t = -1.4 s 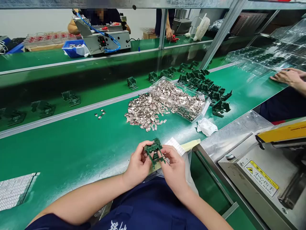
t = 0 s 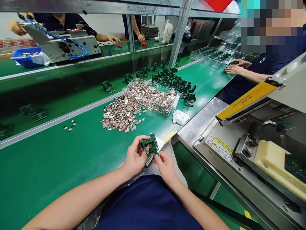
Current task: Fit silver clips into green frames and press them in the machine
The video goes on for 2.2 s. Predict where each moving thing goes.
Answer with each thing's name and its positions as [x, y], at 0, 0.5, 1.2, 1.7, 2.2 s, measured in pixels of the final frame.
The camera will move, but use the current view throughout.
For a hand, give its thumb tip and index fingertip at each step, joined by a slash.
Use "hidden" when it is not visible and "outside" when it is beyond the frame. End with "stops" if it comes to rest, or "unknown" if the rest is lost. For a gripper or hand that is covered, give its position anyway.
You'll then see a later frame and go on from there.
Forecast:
green plastic frame: [150, 146] [154, 141] [150, 137] [151, 140] [175, 151]
left hand: [151, 147]/[149, 139] [151, 146]/[152, 134] [151, 140]/[148, 133] [151, 144]/[149, 135] [172, 153]/[173, 144]
right hand: [154, 153]/[153, 160] [153, 159]/[153, 165] [160, 148]/[158, 147] [153, 142]/[153, 144] [179, 164]/[189, 140]

